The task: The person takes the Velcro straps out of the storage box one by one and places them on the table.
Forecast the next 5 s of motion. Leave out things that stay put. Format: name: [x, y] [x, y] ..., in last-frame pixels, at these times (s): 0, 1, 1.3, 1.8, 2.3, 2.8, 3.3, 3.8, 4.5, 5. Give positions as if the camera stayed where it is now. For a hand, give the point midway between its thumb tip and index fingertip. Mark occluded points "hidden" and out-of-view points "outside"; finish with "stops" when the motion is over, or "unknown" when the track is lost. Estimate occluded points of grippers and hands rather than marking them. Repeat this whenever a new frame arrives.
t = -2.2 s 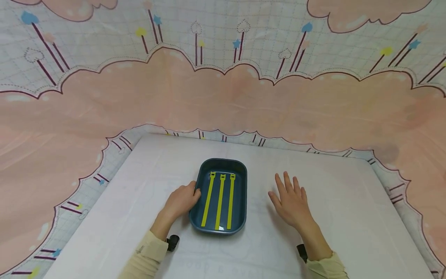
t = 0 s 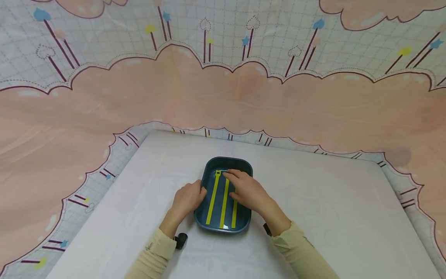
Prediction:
right hand: [222, 184] [207, 193] [207, 194] [206, 194] [205, 194] [205, 195] [204, 194] [204, 194] stops

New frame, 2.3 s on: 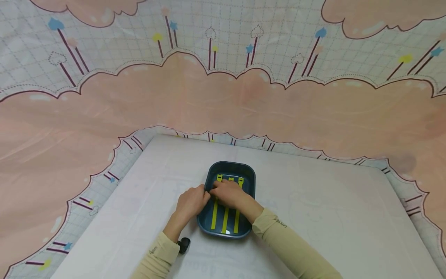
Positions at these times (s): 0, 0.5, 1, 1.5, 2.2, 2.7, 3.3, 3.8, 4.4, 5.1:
yellow Velcro strap: [216, 203] [216, 204] [214, 204] [216, 203] [215, 202] [214, 198] [210, 195] [207, 195] [208, 190] [225, 172]
yellow Velcro strap: [227, 208] [227, 208] [227, 207] [225, 206] [225, 205] [224, 202] [219, 204] [217, 205] [206, 210] [209, 205]
right hand: [209, 198] [208, 198] [207, 198] [207, 198] [208, 197] [208, 194] [206, 193] [202, 195] [205, 190] [221, 167]

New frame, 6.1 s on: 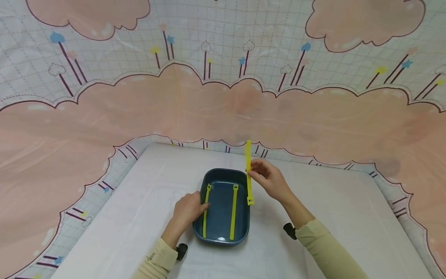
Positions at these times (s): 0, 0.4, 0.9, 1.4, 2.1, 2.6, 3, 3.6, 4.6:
yellow Velcro strap: [249, 173] [258, 178] [269, 192] [274, 209] [276, 218] stops
right hand: [244, 169] [254, 174] [264, 187] [270, 206] [273, 215] [273, 216] [273, 216] [271, 201] [251, 185]

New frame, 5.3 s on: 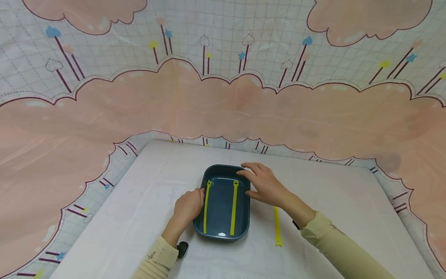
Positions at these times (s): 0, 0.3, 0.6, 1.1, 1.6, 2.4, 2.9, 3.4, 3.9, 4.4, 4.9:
yellow Velcro strap: [206, 208] [206, 208] [206, 208] [206, 208] [206, 208] [215, 210] [218, 211] [219, 205] [235, 190] [252, 183] [265, 177]
right hand: [236, 183] [225, 187] [217, 192] [209, 201] [206, 204] [208, 207] [209, 208] [212, 197] [232, 183] [251, 181] [262, 177]

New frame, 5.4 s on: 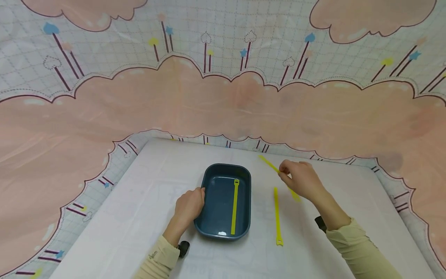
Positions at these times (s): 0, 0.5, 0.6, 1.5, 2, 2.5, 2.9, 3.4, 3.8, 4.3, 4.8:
yellow Velcro strap: [281, 175] [292, 191] [293, 194] [290, 215] stops
right hand: [275, 174] [287, 187] [289, 191] [287, 209] [285, 211] [287, 210] [288, 203] [267, 184] [242, 186] [232, 188] [227, 194]

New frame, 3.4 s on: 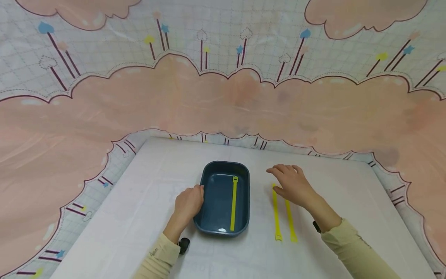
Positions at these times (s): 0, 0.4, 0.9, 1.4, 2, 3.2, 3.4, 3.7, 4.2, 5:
yellow Velcro strap: [233, 204] [233, 204] [233, 204] [233, 204] [233, 203] [231, 202] [231, 202] [229, 199] [230, 191] [249, 181]
right hand: [266, 181] [241, 183] [230, 185] [226, 191] [224, 195] [221, 197] [221, 198] [220, 195] [223, 185] [241, 178]

